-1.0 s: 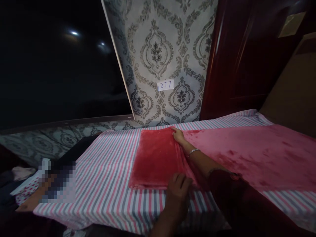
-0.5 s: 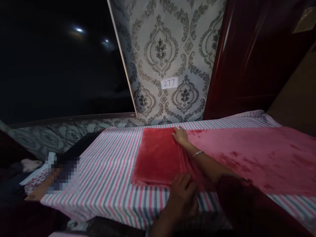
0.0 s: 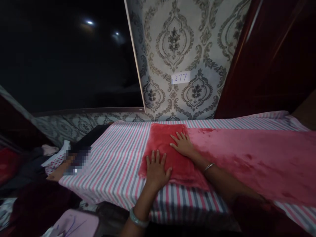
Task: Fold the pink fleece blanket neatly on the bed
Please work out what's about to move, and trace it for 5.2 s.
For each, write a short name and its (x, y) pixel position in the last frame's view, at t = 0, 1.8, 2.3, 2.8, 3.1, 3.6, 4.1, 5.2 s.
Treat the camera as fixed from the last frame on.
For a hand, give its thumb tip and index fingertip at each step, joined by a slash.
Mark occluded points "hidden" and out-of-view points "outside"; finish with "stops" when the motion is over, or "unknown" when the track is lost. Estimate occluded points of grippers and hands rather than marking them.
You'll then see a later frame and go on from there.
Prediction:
pink fleece blanket: (217, 157) (169, 152) (158, 147) (159, 154) (164, 154) (188, 154) (198, 153) (194, 153)
left hand: (169, 167)/(165, 153) (152, 177)/(147, 159) (137, 168)/(133, 148) unknown
right hand: (169, 144)/(171, 135) (161, 139)/(156, 140) (154, 121)/(152, 117) (129, 139)/(124, 133) (143, 139)/(139, 134) (185, 147)/(181, 141) (198, 156)/(194, 147) (199, 156)/(195, 148)

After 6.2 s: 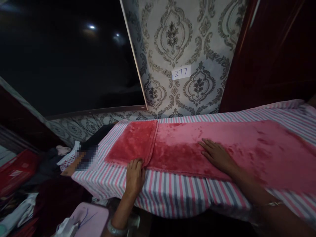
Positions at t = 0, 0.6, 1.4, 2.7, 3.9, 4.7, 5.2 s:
pink fleece blanket: (197, 146) (196, 147) (193, 148) (177, 139) (180, 142) (181, 140) (179, 143)
left hand: (141, 166)/(144, 162) (144, 151)/(146, 151) unknown
right hand: (203, 151)/(198, 143) (202, 151)/(198, 143) (201, 151)/(197, 142) (242, 144)/(239, 135) outside (300, 144)/(291, 138) (247, 133)/(244, 126)

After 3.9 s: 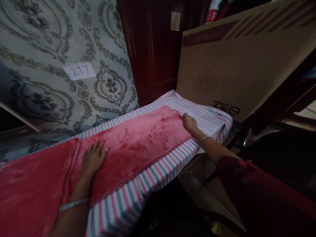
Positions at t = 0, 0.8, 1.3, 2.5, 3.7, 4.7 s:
pink fleece blanket: (109, 158) (109, 155) (109, 160) (110, 162) (107, 159) (102, 164)
left hand: (105, 148)/(102, 142) (104, 149)/(101, 143) (129, 139)/(128, 132) (123, 138)/(120, 133) (122, 136)/(119, 132) (133, 146)/(133, 139)
right hand: (184, 117)/(183, 117) (176, 121)/(173, 119) (156, 123)/(155, 118) (145, 120)/(144, 116) (183, 123)/(184, 124) unknown

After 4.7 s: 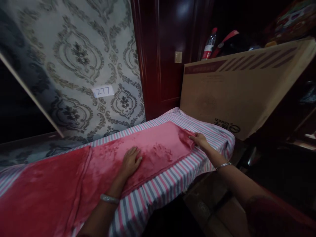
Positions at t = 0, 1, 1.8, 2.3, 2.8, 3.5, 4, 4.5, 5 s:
pink fleece blanket: (111, 171) (97, 178) (95, 183) (95, 184) (90, 182) (90, 178) (90, 178) (89, 181) (94, 181)
left hand: (140, 156)/(140, 150) (130, 143)/(123, 140) (109, 159)/(109, 148) (106, 159)/(105, 149) (107, 162)/(102, 153) (107, 167)/(101, 155) (107, 179)/(101, 164) unknown

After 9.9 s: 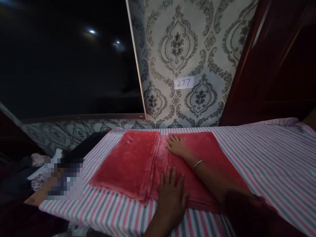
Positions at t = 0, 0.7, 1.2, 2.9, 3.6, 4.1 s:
pink fleece blanket: (160, 165) (161, 166) (160, 164) (196, 162) (201, 162) (201, 163)
left hand: (185, 194)/(184, 175) (128, 161)/(128, 153) (111, 160)/(109, 163) (221, 206)/(224, 179) (182, 183)/(178, 169) (180, 184)/(171, 169)
right hand: (166, 145)/(166, 139) (161, 168)/(157, 156) (161, 174)/(156, 162) (211, 142)/(209, 139) (220, 151)/(218, 143) (220, 152)/(220, 144)

